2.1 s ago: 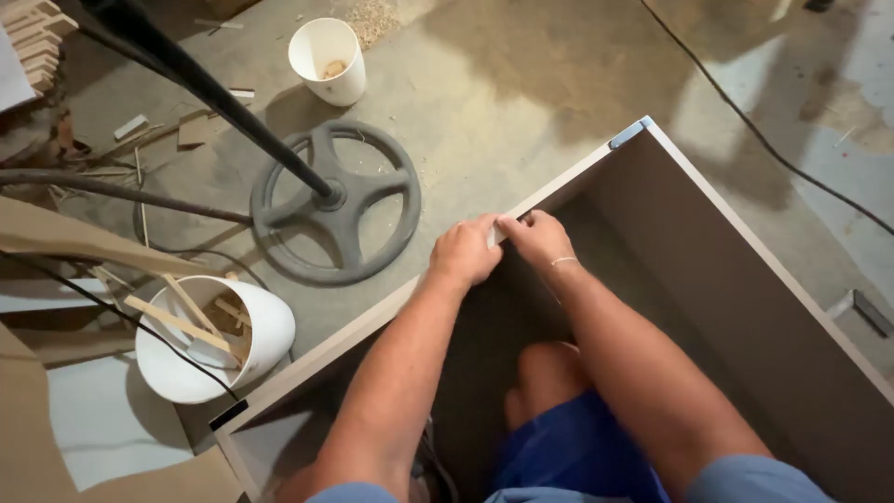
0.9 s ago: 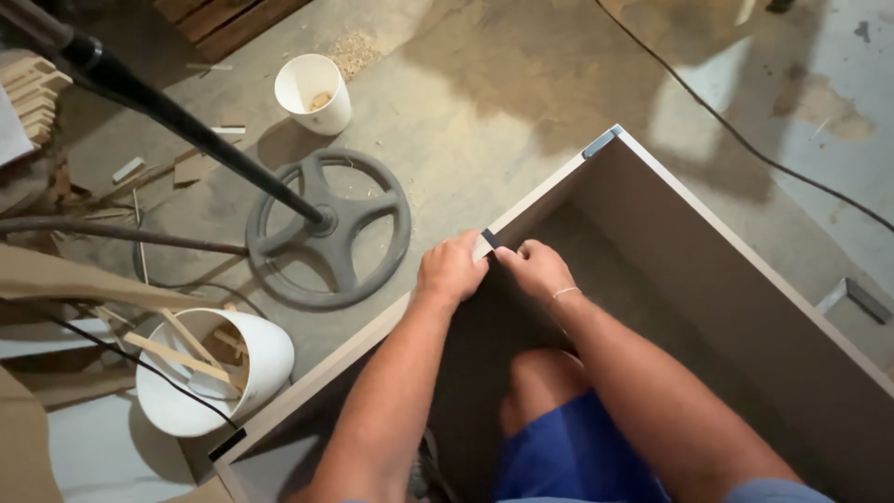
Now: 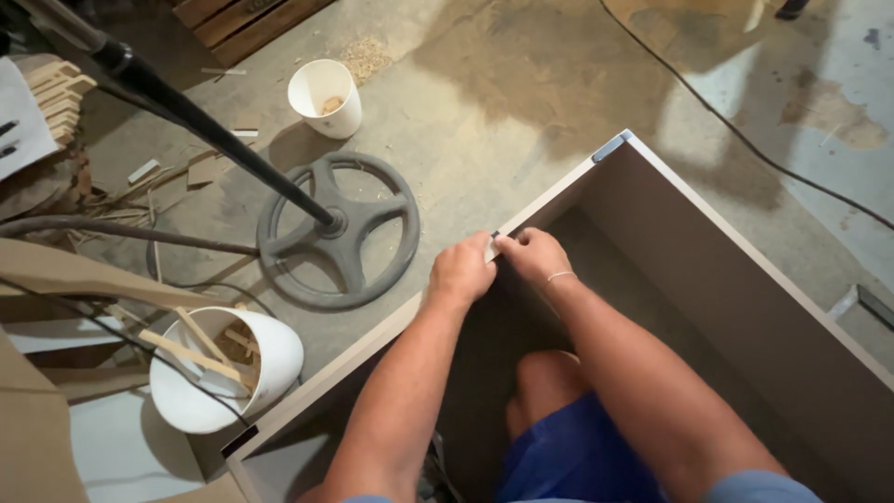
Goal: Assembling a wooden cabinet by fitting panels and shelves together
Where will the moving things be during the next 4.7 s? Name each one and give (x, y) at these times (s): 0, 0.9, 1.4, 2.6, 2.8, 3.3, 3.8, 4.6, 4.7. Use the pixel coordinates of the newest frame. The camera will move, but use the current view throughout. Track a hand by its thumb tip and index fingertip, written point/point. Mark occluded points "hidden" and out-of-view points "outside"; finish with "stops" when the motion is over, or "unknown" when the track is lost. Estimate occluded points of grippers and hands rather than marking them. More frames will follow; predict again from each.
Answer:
left hand: (490, 259)/(489, 244) (348, 392)/(326, 373) (348, 389)/(323, 384) (271, 444)/(246, 432) (272, 445)/(247, 433) (273, 447)/(246, 432) (276, 447)/(252, 433) (279, 444)/(250, 434) (296, 436)/(268, 400)
right hand: (493, 242)/(511, 253) (524, 294)/(550, 293) (519, 296)/(540, 289) (625, 157)/(605, 137) (616, 149)/(608, 144) (623, 150)/(607, 145) (626, 153)/(608, 145) (630, 168)/(620, 121) (638, 177)/(642, 146)

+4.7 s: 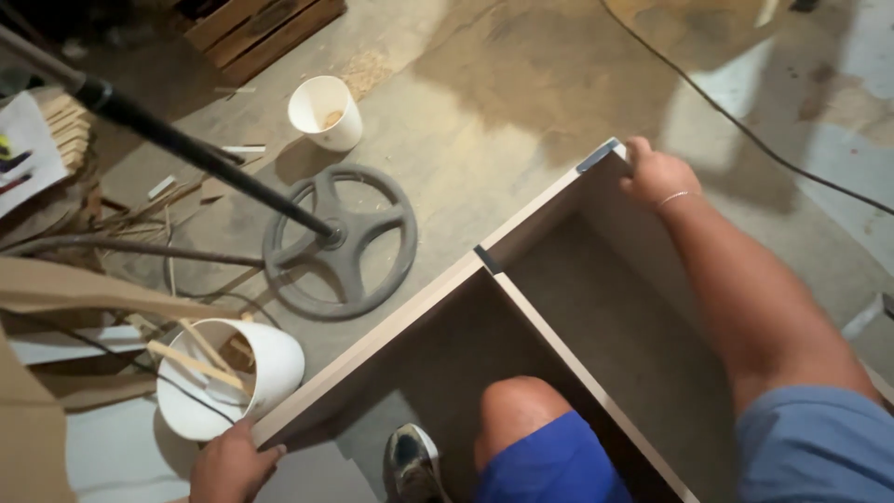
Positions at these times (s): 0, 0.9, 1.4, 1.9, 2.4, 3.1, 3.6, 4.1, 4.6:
left hand: (283, 449)/(257, 412) (346, 374)/(350, 349) (351, 374)/(347, 346) (324, 407)/(315, 383) (315, 410)/(305, 395) (301, 421)/(282, 402) (359, 360)/(352, 344) (407, 311)/(406, 312) (418, 354)/(391, 306)
right hand: (628, 183)/(632, 151) (643, 199)/(665, 201) (624, 199)/(645, 150) (572, 173)/(577, 166) (571, 168)/(578, 162) (527, 224)/(529, 208) (611, 438)/(621, 376) (666, 476)/(660, 432) (660, 482)/(657, 435)

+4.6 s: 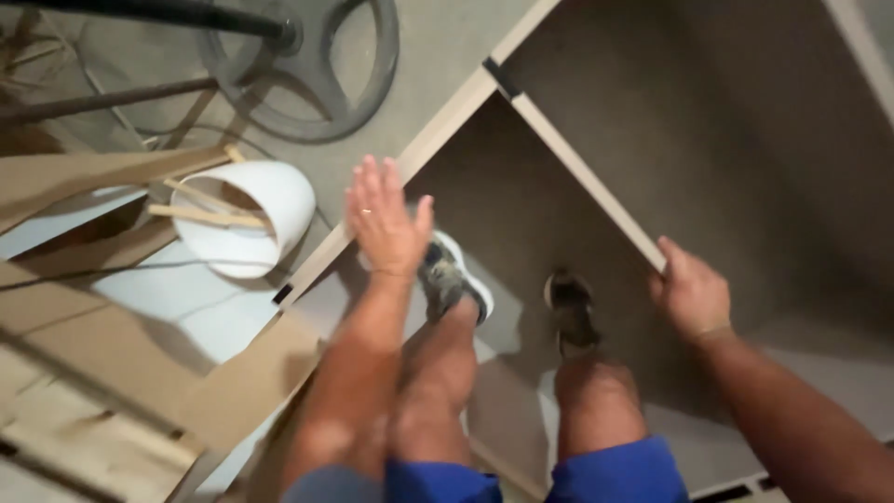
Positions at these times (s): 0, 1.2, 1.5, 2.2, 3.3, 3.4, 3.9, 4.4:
short grey divider panel: (412, 182) (398, 203) (402, 200) (411, 208) (432, 259) (431, 265) (424, 307) (520, 454)
left hand: (428, 202)/(389, 162) (401, 215)/(386, 213) (401, 214)/(380, 214) (410, 225)/(390, 225) (406, 313)/(379, 309) (403, 325)/(376, 320) (377, 398)/(348, 377) outside
right hand: (656, 276)/(664, 242) (606, 411)/(620, 379) (612, 424)/(622, 401) (626, 428)/(634, 414) (654, 460)/(661, 442) (654, 461)/(660, 446) (677, 501)/(684, 475) outside

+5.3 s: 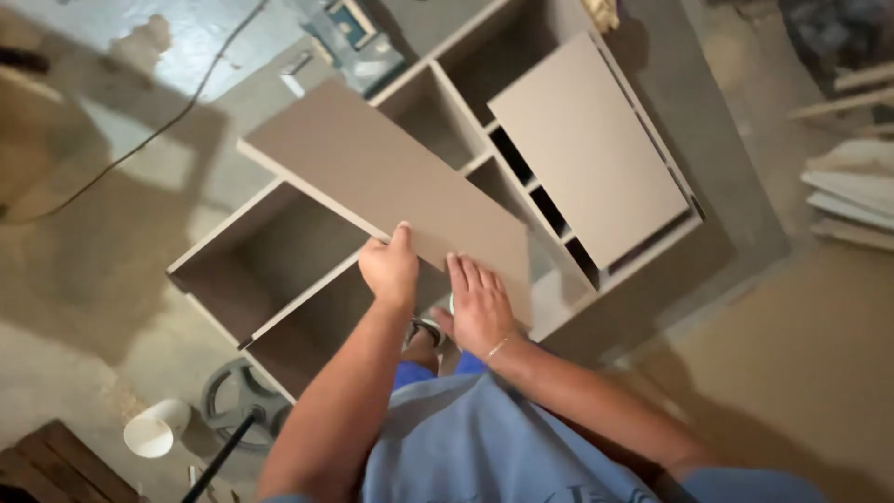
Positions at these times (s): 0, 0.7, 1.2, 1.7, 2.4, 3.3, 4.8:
short grey divider panel: (398, 196) (511, 262) (521, 245) (530, 234) (512, 230) (513, 226) (498, 237)
left hand: (405, 227)/(403, 249) (523, 268)/(512, 282) (546, 273)/(543, 291) (551, 265)/(544, 277) (526, 261)/(528, 266) (521, 229)/(522, 239) (359, 295)/(355, 302)
right hand: (429, 312)/(450, 255) (548, 327)/(551, 309) (569, 332)/(588, 324) (571, 323)/(584, 315) (546, 314)/(559, 316) (526, 274)/(538, 277) (500, 243)/(500, 224)

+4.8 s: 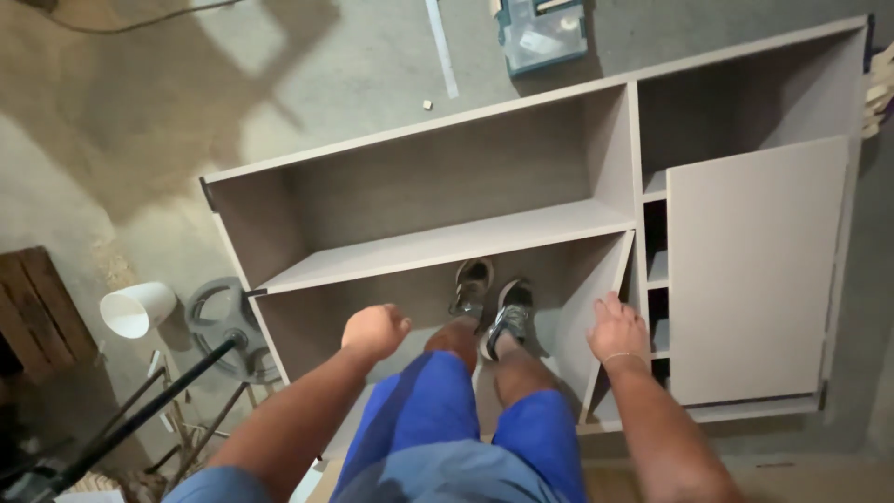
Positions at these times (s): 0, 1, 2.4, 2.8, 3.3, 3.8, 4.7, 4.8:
short grey divider panel: (590, 319) (585, 326) (602, 345) (594, 321) (592, 310) (603, 310) (609, 299) (610, 298)
left hand: (409, 323)/(399, 323) (393, 346)/(385, 343) (594, 397)/(580, 394) (604, 385)/(587, 378) (594, 381)/(581, 369) (606, 378)/(589, 366) (618, 383)/(611, 375) (618, 383)/(612, 375)
right hand: (589, 327)/(599, 304) (747, 432)/(759, 429) (721, 410)/(716, 393) (654, 367)/(649, 340) (601, 322)/(602, 319) (607, 316)/(607, 314) (619, 314)/(623, 314) (620, 315)/(624, 314)

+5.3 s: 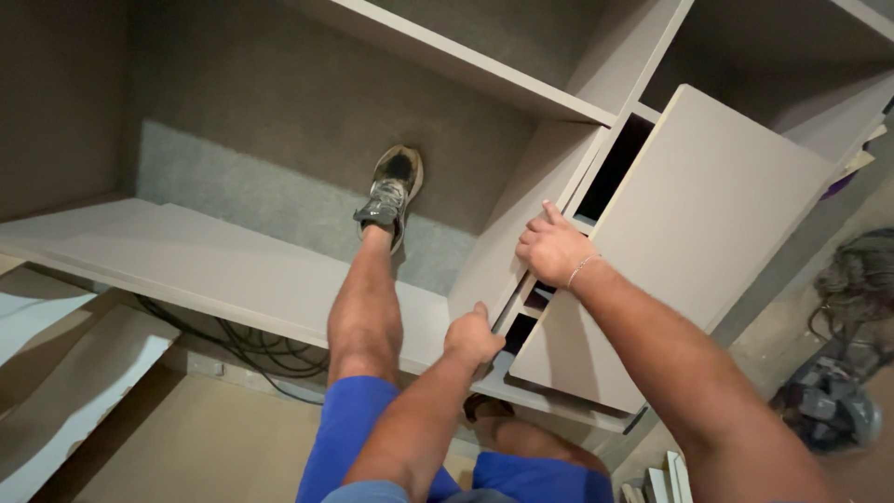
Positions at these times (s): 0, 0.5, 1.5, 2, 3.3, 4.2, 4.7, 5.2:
left hand: (500, 336)/(478, 311) (501, 349)/(487, 314) (490, 344)/(478, 316) (483, 339)/(472, 321) (139, 264)/(126, 265) (87, 272)/(67, 280) (82, 264)/(51, 263) (148, 274)/(141, 296)
right hand: (530, 255)/(531, 256) (527, 264)/(529, 264) (517, 264)/(516, 262) (515, 264)/(512, 260) (493, 312)/(499, 311) (506, 323)/(498, 309) (510, 326)/(502, 317) (508, 326)/(507, 316)

